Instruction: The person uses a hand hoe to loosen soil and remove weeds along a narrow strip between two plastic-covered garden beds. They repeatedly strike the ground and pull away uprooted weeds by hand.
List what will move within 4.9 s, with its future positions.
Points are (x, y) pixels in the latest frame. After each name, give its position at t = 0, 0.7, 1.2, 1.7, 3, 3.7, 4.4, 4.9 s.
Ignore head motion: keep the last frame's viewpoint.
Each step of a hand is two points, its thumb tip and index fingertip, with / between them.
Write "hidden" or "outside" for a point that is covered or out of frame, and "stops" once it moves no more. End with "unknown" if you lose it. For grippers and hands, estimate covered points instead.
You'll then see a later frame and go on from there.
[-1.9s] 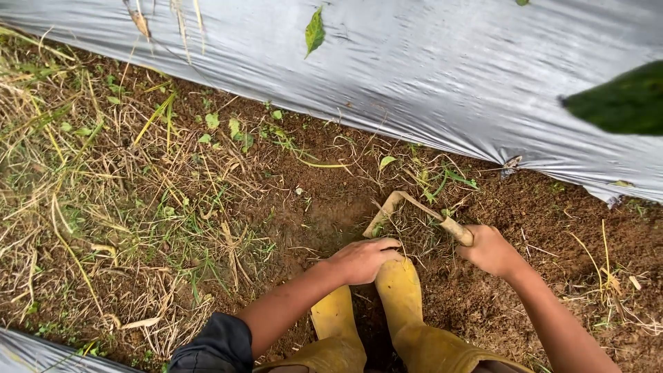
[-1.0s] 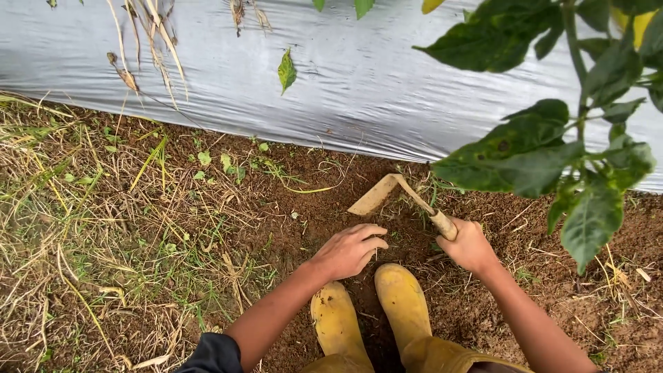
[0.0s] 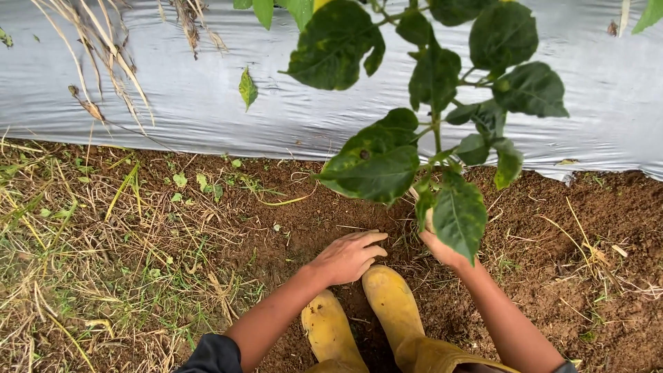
hand hoe with wooden handle: (414, 194) (460, 206) (458, 213) (461, 189) (465, 200) (472, 207) (354, 218) (505, 242)
left hand: (371, 258)/(383, 258) (408, 201)/(403, 206) (386, 172)/(391, 179) (393, 217)/(384, 225) (402, 227)/(391, 233) (402, 247)/(396, 248) (396, 284)/(393, 280) (400, 292)/(413, 284)
right hand: (434, 243)/(440, 245) (455, 233)/(465, 241) (455, 238)/(460, 246) (462, 248)/(466, 254) (473, 247)/(479, 255) (462, 268)/(466, 274) (397, 253)/(400, 256) (532, 303)/(545, 311)

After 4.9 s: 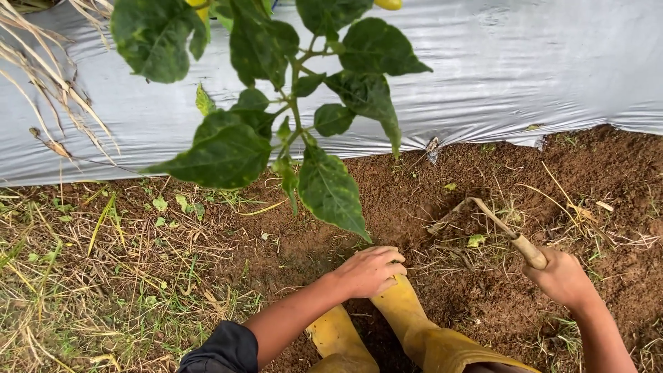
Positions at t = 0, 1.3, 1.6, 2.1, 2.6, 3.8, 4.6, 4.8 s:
hand hoe with wooden handle: (491, 216) (375, 197) (369, 193) (368, 205) (370, 216) (381, 224) (356, 205) (322, 221)
left hand: (393, 281)/(405, 272) (382, 298)/(394, 283) (374, 295)/(391, 283) (375, 298)/(390, 283) (354, 300)/(366, 288) (350, 301)/(356, 298) (330, 287)/(337, 281) (331, 294)/(338, 288)
right hand: (525, 272)/(538, 278) (411, 252)/(417, 250) (403, 248)/(411, 249) (408, 252)/(413, 255) (417, 258)/(422, 260) (433, 249)/(436, 251) (403, 239)/(408, 239) (371, 250)/(375, 250)

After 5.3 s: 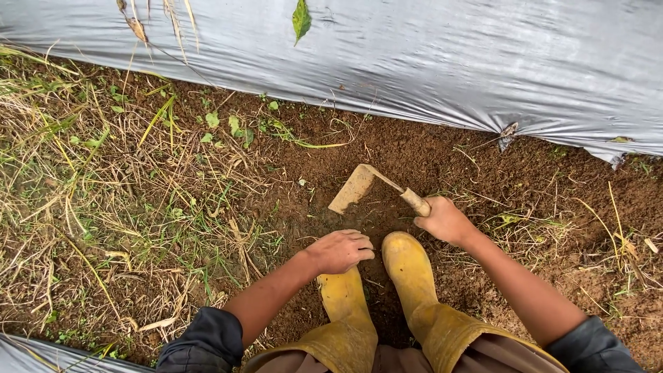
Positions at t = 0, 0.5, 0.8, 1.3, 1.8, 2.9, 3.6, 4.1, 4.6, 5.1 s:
hand hoe with wooden handle: (381, 177) (406, 187) (369, 183) (375, 188) (389, 188) (338, 153) (332, 162) (326, 182) (335, 176) (373, 152)
left hand: (361, 258)/(368, 256) (360, 274)/(366, 271) (361, 269)/(366, 264) (365, 265)/(369, 261) (358, 255)/(365, 252) (288, 186)/(277, 165) (312, 224)/(310, 212) (306, 224)/(305, 226) (320, 234)/(319, 236) (352, 258)/(359, 252)
right hand: (418, 223)/(423, 225) (444, 235)/(448, 236) (403, 233)/(411, 234) (408, 237)/(414, 238) (419, 242)/(425, 243) (361, 202)/(370, 204) (363, 207)/(370, 210) (360, 230)/(364, 230) (366, 223)/(373, 224) (402, 207)/(405, 209)

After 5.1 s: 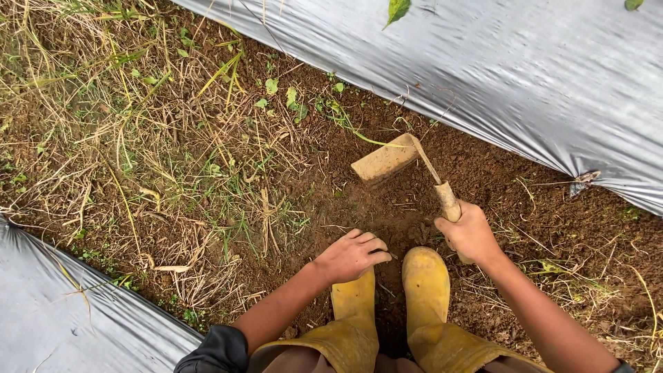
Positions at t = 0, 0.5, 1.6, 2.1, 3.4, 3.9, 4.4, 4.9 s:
hand hoe with wooden handle: (425, 160) (408, 165) (449, 180) (514, 121) (467, 116) (462, 115) (436, 79) (359, 114)
left hand: (374, 261)/(383, 257) (370, 259)/(379, 255) (341, 219)/(367, 215) (341, 139)/(359, 124) (368, 147)/(373, 144) (349, 154)/(359, 153) (309, 145)/(316, 137) (304, 155)/(306, 146)
right hand: (440, 224)/(443, 227) (424, 226)/(429, 231) (472, 243)/(480, 246) (479, 191)/(487, 209) (428, 174)/(430, 187) (409, 176)/(415, 185) (385, 156)/(392, 162) (358, 171)/(368, 182)

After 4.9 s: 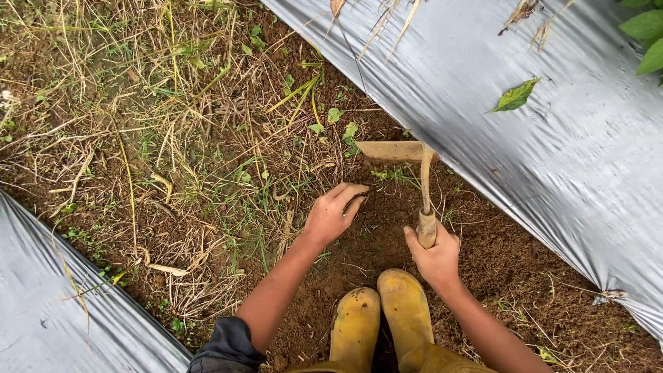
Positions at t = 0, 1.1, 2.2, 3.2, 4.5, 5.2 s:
hand hoe with wooden handle: (426, 174) (427, 170) (447, 148) (471, 235) (389, 168) (408, 158)
left hand: (361, 200)/(366, 192) (366, 204)/(373, 196) (376, 237)/(385, 218) (381, 272)/(419, 278) (346, 263)/(361, 260) (341, 271)/(357, 268)
right hand: (409, 230)/(418, 244) (410, 231)/(420, 247) (413, 214)/(420, 230) (477, 299)/(490, 312) (398, 230)/(406, 237) (413, 221)/(421, 227)

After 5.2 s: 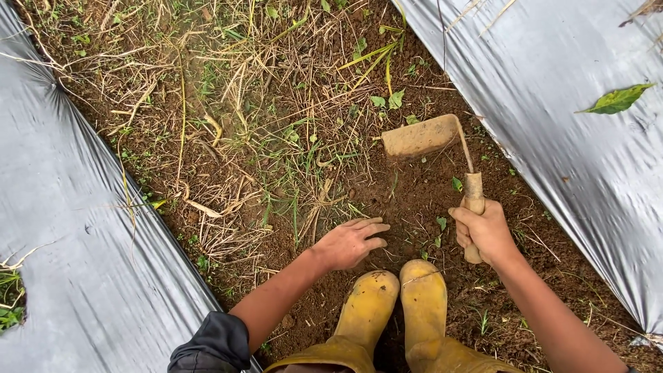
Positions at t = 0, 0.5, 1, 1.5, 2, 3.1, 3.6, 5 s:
hand hoe with wooden handle: (464, 145) (448, 142) (439, 148) (405, 172) (388, 194) (391, 167) (380, 167) (341, 204)
left hand: (366, 246)/(383, 247) (351, 221)/(360, 211) (347, 217)/(346, 209) (350, 221)/(347, 218) (357, 234)/(350, 234) (370, 271)/(367, 265) (365, 274)/(365, 268) (383, 275)/(390, 274)
right hand: (453, 211)/(461, 219) (429, 205)/(433, 211) (409, 209)/(415, 215) (390, 229)/(396, 236) (386, 250)/(393, 256) (388, 225)/(394, 229) (378, 227)/(386, 231) (373, 249)/(383, 249)

